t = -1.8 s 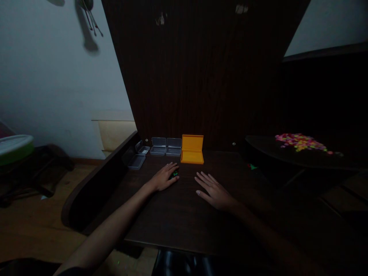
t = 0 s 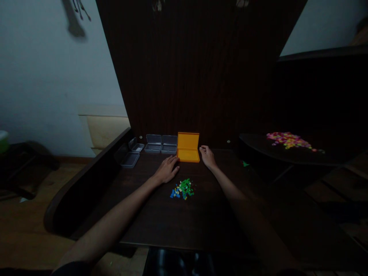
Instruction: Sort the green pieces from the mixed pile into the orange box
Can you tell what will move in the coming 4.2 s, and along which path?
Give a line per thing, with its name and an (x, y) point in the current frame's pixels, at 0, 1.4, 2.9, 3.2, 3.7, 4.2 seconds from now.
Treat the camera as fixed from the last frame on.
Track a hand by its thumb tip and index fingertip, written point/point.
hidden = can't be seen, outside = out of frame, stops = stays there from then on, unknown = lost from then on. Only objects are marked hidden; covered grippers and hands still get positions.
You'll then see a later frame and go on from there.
orange hinged box: (188, 149) (189, 160) stops
pile of green, blue and white pieces: (183, 189) (183, 189) (189, 197) stops
left hand: (179, 167)/(179, 160) (179, 171)/(179, 169) (196, 215)/(204, 186) (197, 215)/(205, 189) (198, 215)/(206, 188) (196, 212)/(204, 186)
right hand: (201, 147)/(200, 147) (199, 152)/(197, 153) (206, 159)/(203, 163) (208, 158)/(205, 163) (209, 160)/(206, 164) (209, 162)/(206, 165)

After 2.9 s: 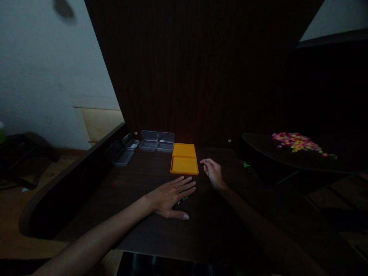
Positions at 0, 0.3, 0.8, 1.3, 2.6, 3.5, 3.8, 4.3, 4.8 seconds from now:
pile of green, blue and white pieces: (182, 200) (184, 201) (186, 202) (184, 200) (179, 193) stops
left hand: (188, 222)/(198, 190) (189, 222)/(199, 193) (190, 221)/(201, 193) (188, 218)/(198, 190) (173, 184)/(178, 181) (175, 184)/(182, 179) (176, 185)/(181, 183) stops
right hand: (203, 160)/(200, 164) (205, 159)/(202, 163) (206, 161)/(203, 165) (206, 163)/(203, 166) (192, 186)/(186, 183) (188, 184)/(185, 180) (188, 184)/(184, 181) stops

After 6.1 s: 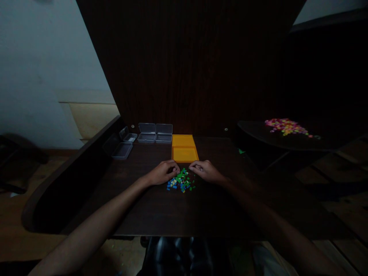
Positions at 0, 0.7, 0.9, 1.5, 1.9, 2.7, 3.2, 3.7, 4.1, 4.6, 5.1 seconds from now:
left hand: (180, 172)/(179, 174) (179, 171)/(179, 174) (180, 171)/(179, 174) (179, 167)/(179, 169) (177, 161)/(176, 161) (174, 156)/(171, 158) (181, 173)/(185, 172) (181, 172)/(184, 172) (181, 179)/(185, 172) (181, 182)/(184, 175) (183, 182)/(185, 176)
right hand: (190, 168)/(190, 170) (190, 150)/(190, 150) (186, 151)/(184, 151) (188, 152)/(184, 153) (186, 153)/(180, 154) (181, 157)/(178, 157) (192, 156)/(188, 154) (189, 160)/(182, 162) (192, 171)/(183, 169) (190, 170)/(184, 168) (189, 171)/(187, 172)

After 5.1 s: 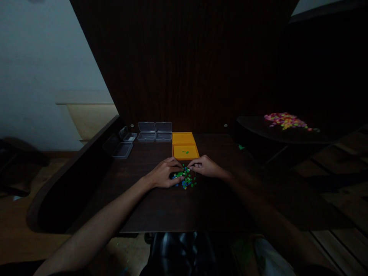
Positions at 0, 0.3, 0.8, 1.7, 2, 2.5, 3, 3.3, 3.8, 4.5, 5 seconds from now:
left hand: (184, 179)/(186, 173) (184, 177)/(186, 173) (184, 175)/(185, 172) (183, 172)/(185, 172) (183, 172)/(185, 172) (184, 171)/(184, 172) (182, 168)/(181, 170) (181, 167)/(182, 168) (177, 163)/(181, 161) stops
right hand: (189, 168)/(187, 169) (187, 168)/(186, 168) (188, 169)/(188, 170) (188, 170)/(188, 170) (190, 160)/(190, 160) (191, 154)/(191, 154) (190, 156)/(188, 156) (184, 165)/(182, 163) (185, 163)/(184, 164) (195, 152)/(193, 154) (196, 154)/(192, 153)

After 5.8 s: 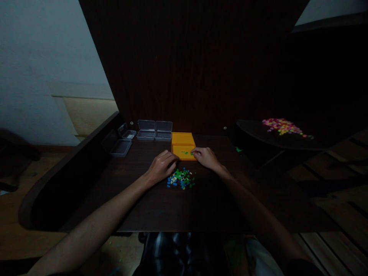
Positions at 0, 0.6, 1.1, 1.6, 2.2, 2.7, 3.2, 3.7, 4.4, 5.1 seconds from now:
small green piece: hidden hidden hidden hidden (177, 159) (177, 157) (180, 158) (188, 151) (191, 152) (191, 152)
right hand: (195, 154)/(190, 153) (196, 153)/(191, 153) (193, 153)/(190, 154) (191, 155)/(191, 156) (192, 155)/(192, 154) (190, 152)/(189, 152) (181, 161)/(180, 159) (189, 151)/(189, 151) (192, 151)/(192, 152) (196, 153)/(193, 154)

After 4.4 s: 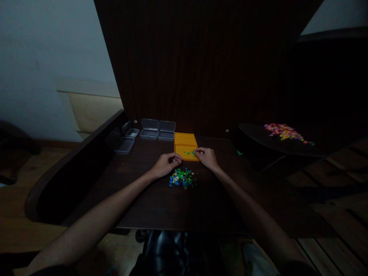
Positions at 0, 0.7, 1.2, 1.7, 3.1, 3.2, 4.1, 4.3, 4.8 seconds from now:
left hand: (181, 161)/(182, 161) (178, 166)/(181, 167) (179, 172)/(182, 171) (179, 170)/(182, 169) (179, 172)/(180, 171) (179, 172)/(180, 171) (180, 170)/(179, 170) (181, 170)/(181, 168) (181, 169)/(181, 166)
right hand: (195, 152)/(194, 152) (198, 154)/(195, 154) (200, 173)/(195, 173) (197, 174)/(195, 173) stops

